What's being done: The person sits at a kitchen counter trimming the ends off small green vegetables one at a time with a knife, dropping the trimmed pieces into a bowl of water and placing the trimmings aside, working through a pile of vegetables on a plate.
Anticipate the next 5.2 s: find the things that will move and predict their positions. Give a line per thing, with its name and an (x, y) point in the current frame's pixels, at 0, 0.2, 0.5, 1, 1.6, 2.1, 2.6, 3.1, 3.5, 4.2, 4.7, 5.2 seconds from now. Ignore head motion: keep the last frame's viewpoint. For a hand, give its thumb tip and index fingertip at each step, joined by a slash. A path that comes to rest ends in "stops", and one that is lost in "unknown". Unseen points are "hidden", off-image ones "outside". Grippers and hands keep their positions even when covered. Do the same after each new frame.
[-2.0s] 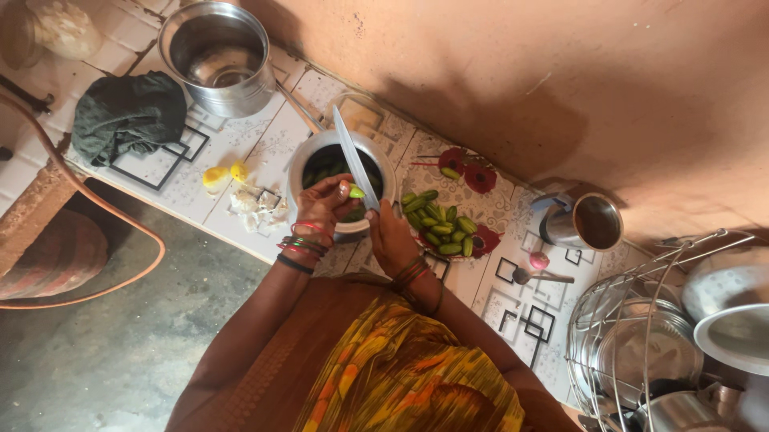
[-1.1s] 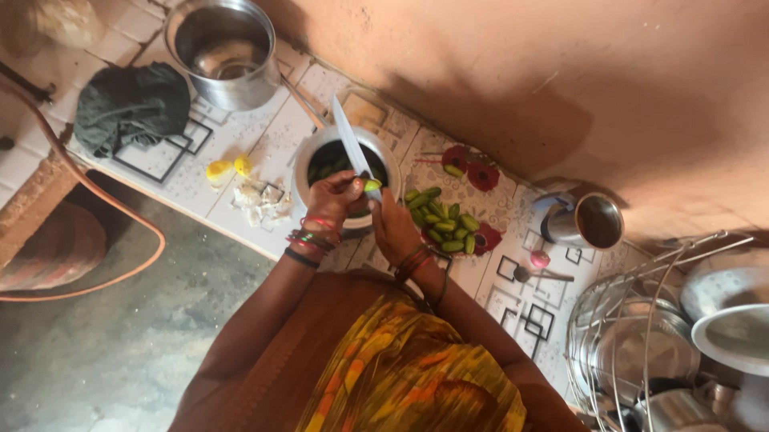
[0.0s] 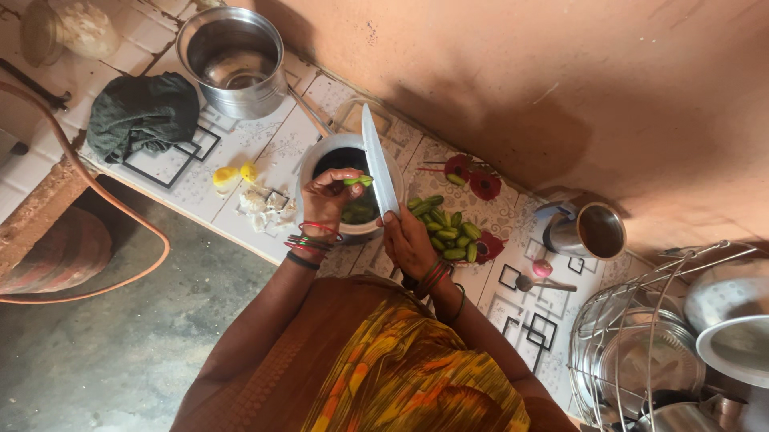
large steel kitchen knife: (380, 169) (382, 165) (379, 166) (366, 164) (417, 190) (524, 244) (499, 236) (473, 226) (469, 227) (460, 217) (424, 194) (395, 189)
small green ivy gourd: (358, 181) (363, 186) (365, 190) (366, 190) (392, 182) hidden hidden hidden hidden hidden hidden hidden
left hand: (361, 188)/(356, 175) (366, 195)/(361, 182) (369, 198)/(365, 186) (367, 197)/(363, 184) (397, 187)/(395, 176) (461, 220)/(464, 215) (456, 218)/(466, 210) (339, 184)/(337, 181) (342, 179)/(340, 181) (367, 179)/(371, 176) (373, 187)/(381, 171) (375, 193)/(376, 181)
right hand: (390, 214)/(382, 226) (391, 208)/(381, 219) (385, 208)/(377, 216) (376, 210)/(373, 215) (419, 233)/(408, 240) (511, 271)/(497, 274) (492, 264)/(480, 269) (467, 256)/(457, 262) (463, 259)/(453, 263) (455, 250)/(445, 254) (428, 234)/(418, 237) (407, 232)/(404, 234)

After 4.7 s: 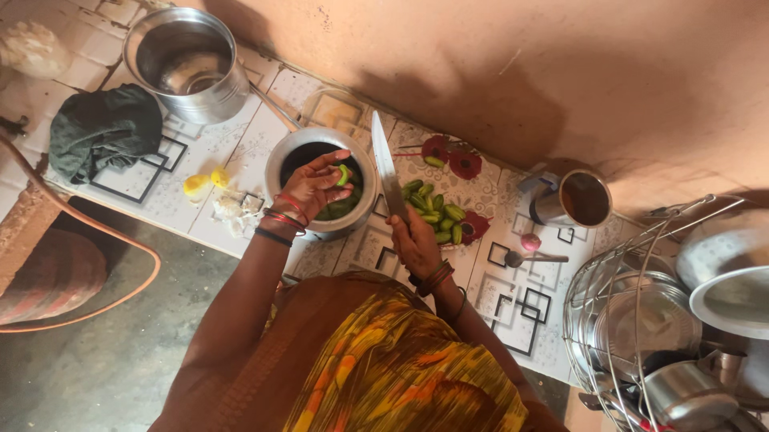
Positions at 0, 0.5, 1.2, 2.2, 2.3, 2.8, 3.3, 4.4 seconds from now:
large steel kitchen knife: (388, 176) (358, 175) (355, 170) (349, 160) (344, 171) (361, 147) (355, 153) (366, 171)
small green ivy gourd: (342, 175) (342, 176) (347, 178) (352, 184) (345, 182) (340, 175) (342, 175) (361, 180)
left hand: (337, 175)/(345, 158) (341, 182)/(342, 170) (347, 183)/(347, 172) (352, 191)/(339, 161) (347, 185)/(340, 162) (338, 181)/(339, 168) (343, 184)/(338, 172) (359, 186)/(356, 177)
right hand: (396, 216)/(388, 221) (375, 217)/(373, 219) (370, 215)/(374, 213) (363, 209)/(364, 209) (360, 211)/(362, 212) (368, 198)/(367, 200) (362, 198)/(360, 202) (372, 213)/(367, 224)

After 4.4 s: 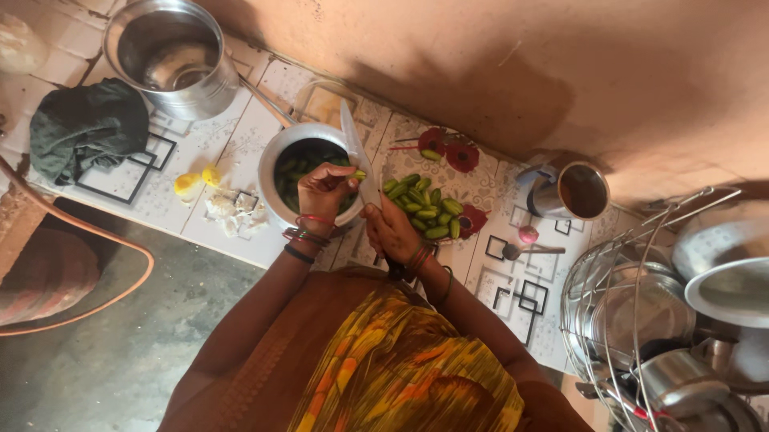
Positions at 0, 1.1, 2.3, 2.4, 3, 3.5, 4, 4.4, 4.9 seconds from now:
large steel kitchen knife: (362, 166) (450, 206) (423, 189) (418, 183) (405, 174) (388, 163) (359, 153) (353, 163) (365, 152)
small green ivy gourd: hidden hidden (366, 172) (378, 176) (381, 182) (372, 176) (365, 182) (366, 183) (348, 173)
left hand: (355, 180)/(352, 171) (334, 153)/(337, 151) (361, 166)/(368, 156) (372, 169)/(378, 162) (376, 180)/(382, 174) (370, 178)/(374, 170) (360, 182)/(361, 171) (357, 186)/(359, 173) (346, 182)/(343, 167)
right hand: (369, 208)/(365, 219) (443, 235)/(441, 241) (424, 228)/(419, 231) (421, 225)/(415, 227) (404, 220)/(404, 218) (391, 210)/(390, 211) (375, 208)/(383, 206) (371, 214)/(379, 212) (378, 198)/(374, 198)

